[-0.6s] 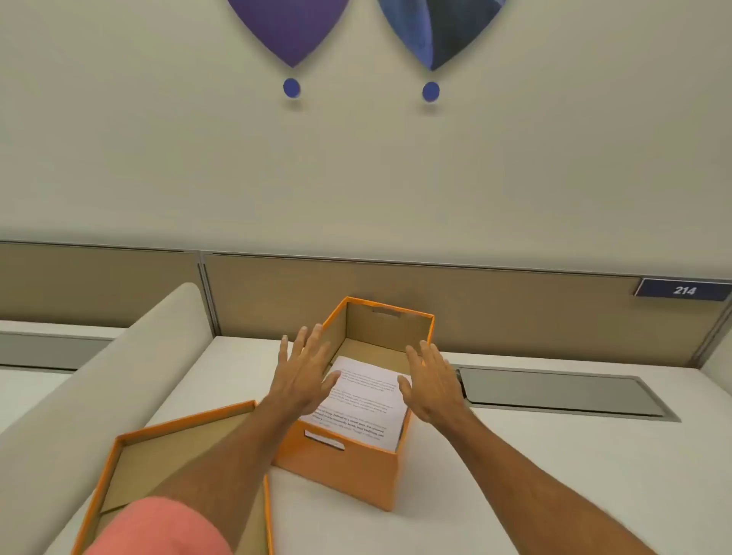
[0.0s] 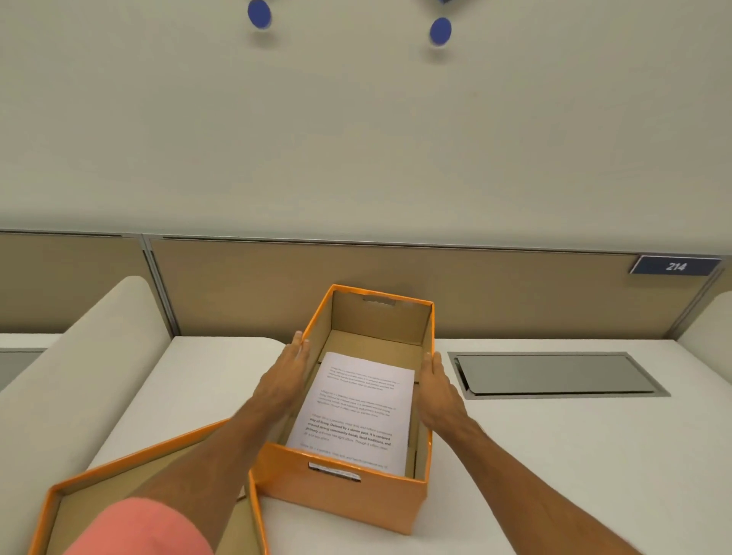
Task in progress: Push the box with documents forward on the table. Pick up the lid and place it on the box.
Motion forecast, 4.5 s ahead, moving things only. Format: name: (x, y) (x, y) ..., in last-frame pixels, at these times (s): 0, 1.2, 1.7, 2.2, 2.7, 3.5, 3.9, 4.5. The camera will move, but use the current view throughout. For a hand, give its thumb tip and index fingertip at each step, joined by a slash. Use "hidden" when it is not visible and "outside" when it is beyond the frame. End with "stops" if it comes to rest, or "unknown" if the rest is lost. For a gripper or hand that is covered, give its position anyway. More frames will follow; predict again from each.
orange cardboard box with documents: (356, 409) (557, 525) (548, 532) (544, 501) stops
orange box lid: (149, 503) (149, 503) (149, 503) (149, 503) (149, 503) outside outside (264, 432)
left hand: (301, 372)/(304, 333) (557, 543)/(529, 498) outside/(543, 521) (507, 536)/(455, 476) outside outside outside (148, 474)/(189, 413)
right hand: (416, 391)/(430, 352) (707, 510)/(674, 454) (714, 533)/(679, 475) (573, 513)/(565, 442) outside/(300, 508) outside/(224, 553) outside/(245, 539) (305, 434)/(289, 433)

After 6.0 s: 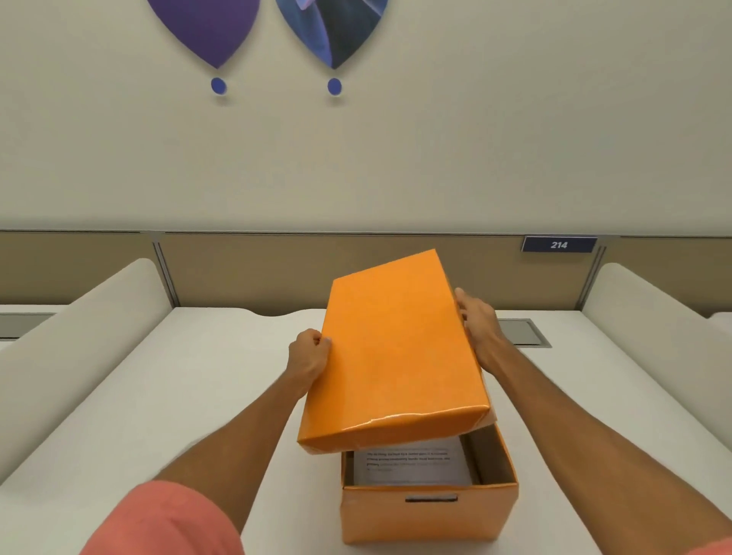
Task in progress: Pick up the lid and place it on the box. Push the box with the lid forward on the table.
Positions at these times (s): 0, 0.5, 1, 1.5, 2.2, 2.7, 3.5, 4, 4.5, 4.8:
orange cardboard box with documents: (423, 475) (423, 475) (423, 475) (423, 475) (423, 475) (423, 475) (416, 453) (460, 409) (544, 370) (567, 357)
orange box lid: (395, 352) (415, 392) (413, 394) (413, 396) (413, 400) (410, 401) (413, 403) (459, 359) (541, 327) (564, 319)
left hand: (326, 337)/(323, 338) (359, 362)/(350, 364) (368, 363)/(350, 347) (384, 371)/(361, 347) (385, 375)/(361, 349) (397, 378)/(372, 348) (388, 373)/(356, 346) (433, 330)/(399, 308) (522, 303)/(485, 288) (544, 298)/(507, 286)
right hand: (453, 294)/(446, 305) (463, 364)/(466, 365) (450, 359)/(469, 339) (436, 367)/(455, 347) (440, 376)/(458, 351) (415, 378)/(426, 349) (435, 373)/(454, 351) (478, 333)/(495, 316) (561, 306)/(570, 295) (579, 299)/(585, 289)

